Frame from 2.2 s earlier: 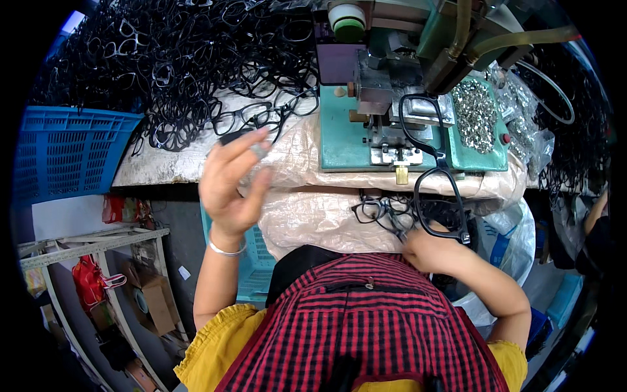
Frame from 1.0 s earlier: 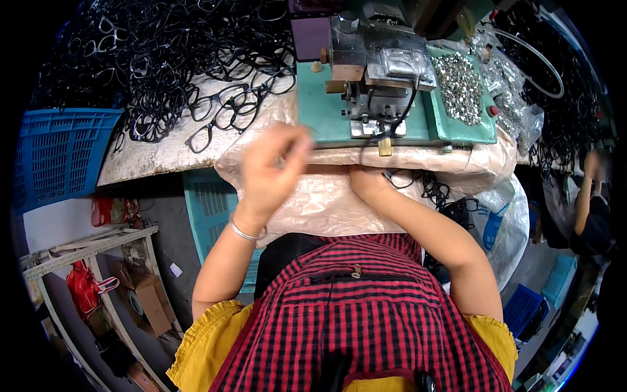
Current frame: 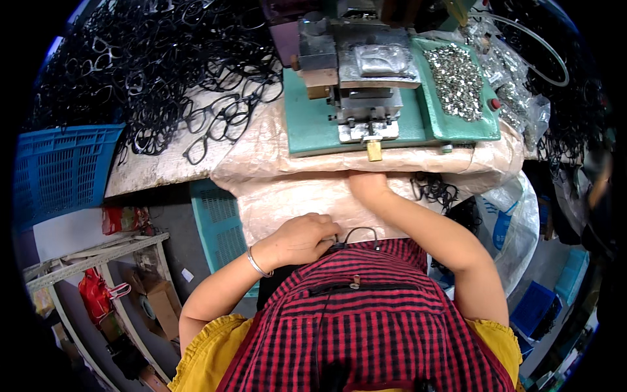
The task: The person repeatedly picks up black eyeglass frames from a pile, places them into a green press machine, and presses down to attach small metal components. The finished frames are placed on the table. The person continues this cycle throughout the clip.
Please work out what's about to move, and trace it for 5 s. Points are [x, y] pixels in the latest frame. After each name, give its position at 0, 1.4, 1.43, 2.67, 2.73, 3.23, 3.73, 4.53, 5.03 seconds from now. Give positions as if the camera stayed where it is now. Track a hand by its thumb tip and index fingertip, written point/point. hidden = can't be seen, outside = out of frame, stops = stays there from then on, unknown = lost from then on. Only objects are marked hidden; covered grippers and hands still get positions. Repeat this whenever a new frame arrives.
black eyeglass frame: [343, 242] [346, 188] stops
black eyeglass frame: hidden [84, 83] [110, 85] [400, 133] [394, 132] [389, 132] stops
black eyeglass frame: hidden hidden hidden hidden hidden hidden [241, 93] [227, 88] [199, 87]
left hand: [328, 243]/[339, 231] [124, 53]/[125, 15] [121, 80]/[121, 41] [380, 150]/[401, 143] [378, 149]/[399, 140] [305, 187]/[317, 175] [253, 102]/[256, 95] [218, 91]/[225, 83] [299, 79]/[301, 55]
right hand: [356, 179]/[357, 176] [470, 77]/[470, 74] [472, 83]/[473, 79] [465, 103]/[474, 101] [467, 88]/[473, 88] [466, 73]/[463, 64] [452, 80]/[453, 72] [401, 54]/[417, 26] [409, 75]/[415, 30]

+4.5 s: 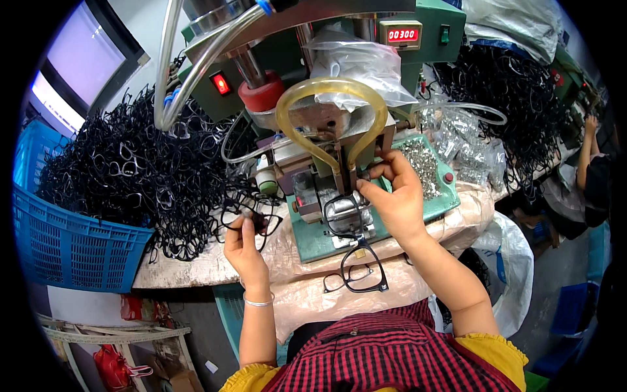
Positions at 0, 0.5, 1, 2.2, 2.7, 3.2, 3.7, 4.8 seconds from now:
black eyeglass frame: [251, 220] [263, 249] [359, 244] [357, 243] [357, 243] hidden hidden hidden
black eyeglass frame: hidden hidden hidden [257, 224] [248, 251] [358, 240] stops
black eyeglass frame: hidden hidden hidden hidden hidden [232, 228] [232, 228] [260, 226]
left hand: [244, 221]/[247, 214] [302, 233]/[300, 224] [356, 255]/[361, 248] [254, 207]/[255, 208] [217, 229]/[235, 231] [359, 224]/[370, 234] [265, 257]/[266, 253] [252, 214]/[264, 220]
right hand: [360, 183]/[368, 155] [365, 201]/[364, 166] [418, 176]/[419, 171] [384, 190]/[385, 170] [352, 190]/[364, 151] [412, 182]/[415, 172] [427, 176]/[425, 170] [361, 182]/[367, 162]

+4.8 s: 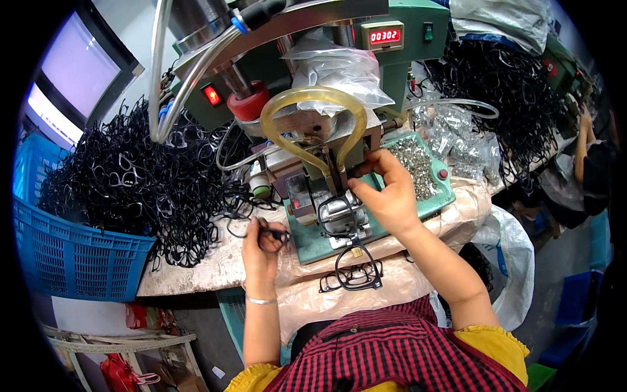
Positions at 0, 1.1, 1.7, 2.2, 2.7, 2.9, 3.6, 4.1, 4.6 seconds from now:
black eyeglass frame: [259, 230] [356, 240] [357, 240] [357, 240] [357, 240] [357, 240] hidden hidden hidden
black eyeglass frame: hidden hidden hidden hidden [200, 225] [192, 217] [364, 245] [382, 230] [382, 230]
left hand: [251, 219]/[263, 224] [359, 218]/[372, 231] [294, 201]/[282, 192] [199, 222]/[194, 215] [199, 226]/[196, 215] [200, 211]/[199, 208] [353, 257]/[356, 244] [286, 204]/[272, 197] [301, 191]/[285, 187]
right hand: [355, 183]/[360, 164] [412, 175]/[415, 171] [404, 165]/[402, 159] [443, 197]/[443, 191] [355, 186]/[363, 159] [345, 189]/[352, 155] [412, 173]/[415, 167] [418, 176]/[418, 170] [409, 174]/[407, 165]

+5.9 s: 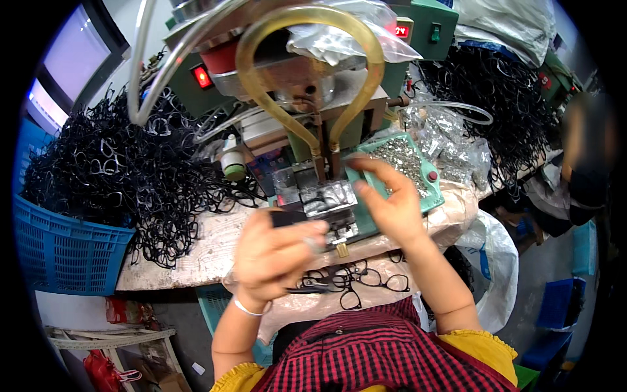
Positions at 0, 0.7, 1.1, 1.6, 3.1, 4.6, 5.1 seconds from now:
black eyeglass frame: [299, 250] [347, 239] [347, 239] [347, 239] hidden hidden hidden
black eyeglass frame: hidden hidden hidden [218, 195] [346, 239] [338, 240] hidden
black eyeglass frame: hidden hidden hidden hidden hidden [185, 249] [312, 275]
left hand: [312, 251]/[314, 242] [261, 207]/[244, 192] [282, 187]/[256, 178] [218, 191]/[222, 179] [305, 236]/[308, 227] [194, 238]/[188, 176] [320, 263]/[335, 253]
right hand: [360, 185]/[358, 163] [424, 171]/[422, 166] [387, 166]/[386, 156] [413, 203]/[413, 196] [395, 173]/[398, 166] [338, 184]/[349, 155] [413, 203]/[420, 187]

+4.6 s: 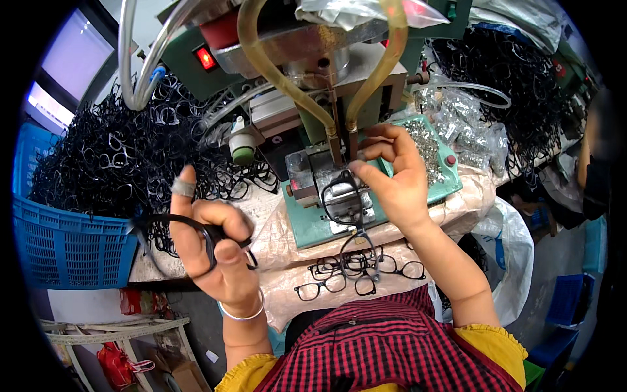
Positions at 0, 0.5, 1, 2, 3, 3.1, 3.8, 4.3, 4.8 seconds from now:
black eyeglass frame: [194, 240] [327, 263] [366, 225] [370, 225] hidden hidden hidden hidden hidden
black eyeglass frame: hidden hidden hidden [249, 192] [312, 258] [341, 240] [356, 230] stops
black eyeglass frame: hidden hidden hidden hidden hidden hidden hidden [244, 172] [220, 198]
left hand: [198, 230]/[193, 164] [336, 253]/[353, 242] [354, 238]/[369, 224] [240, 194]/[243, 188] [316, 239]/[317, 231] [330, 244]/[334, 235] [272, 258]/[265, 244] [243, 183]/[245, 172] [225, 192]/[217, 184]
right hand: [355, 167]/[366, 136] [432, 189]/[440, 172] [399, 155]/[398, 149] [422, 160]/[420, 154] [376, 172]/[371, 147] [388, 168]/[385, 147] [407, 157]/[406, 155] [403, 146]/[403, 141] [385, 169]/[388, 155]

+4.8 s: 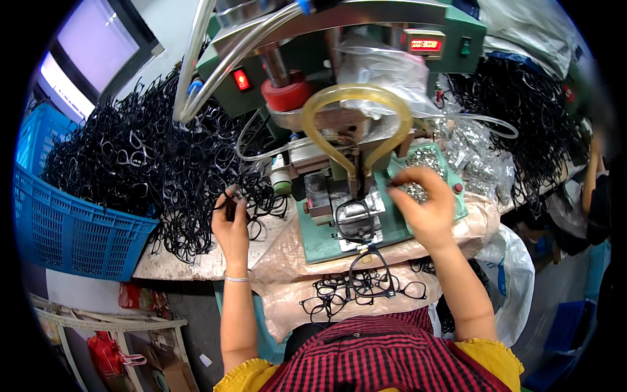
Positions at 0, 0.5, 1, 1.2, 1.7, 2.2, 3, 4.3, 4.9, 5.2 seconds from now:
black eyeglass frame: [238, 208] [254, 201] [230, 239] [239, 214] [240, 220] [254, 235] [358, 251] [372, 247] [372, 247] hidden
left hand: [243, 203]/[236, 195] [266, 201]/[263, 184] [248, 250]/[241, 218] [273, 204]/[261, 189] [264, 208]/[261, 203] [254, 226]/[253, 222] [361, 255]/[369, 250] [215, 170]/[218, 178] [219, 207]/[225, 201] [206, 204]/[209, 197]
right hand: [395, 195]/[399, 182] [358, 195]/[371, 159] [375, 189]/[385, 165] [423, 177]/[425, 169] [440, 172]/[437, 170] [382, 197]/[385, 190] [409, 193]/[410, 157] [429, 180]/[429, 173] [374, 190]/[385, 165] [361, 195]/[371, 161]

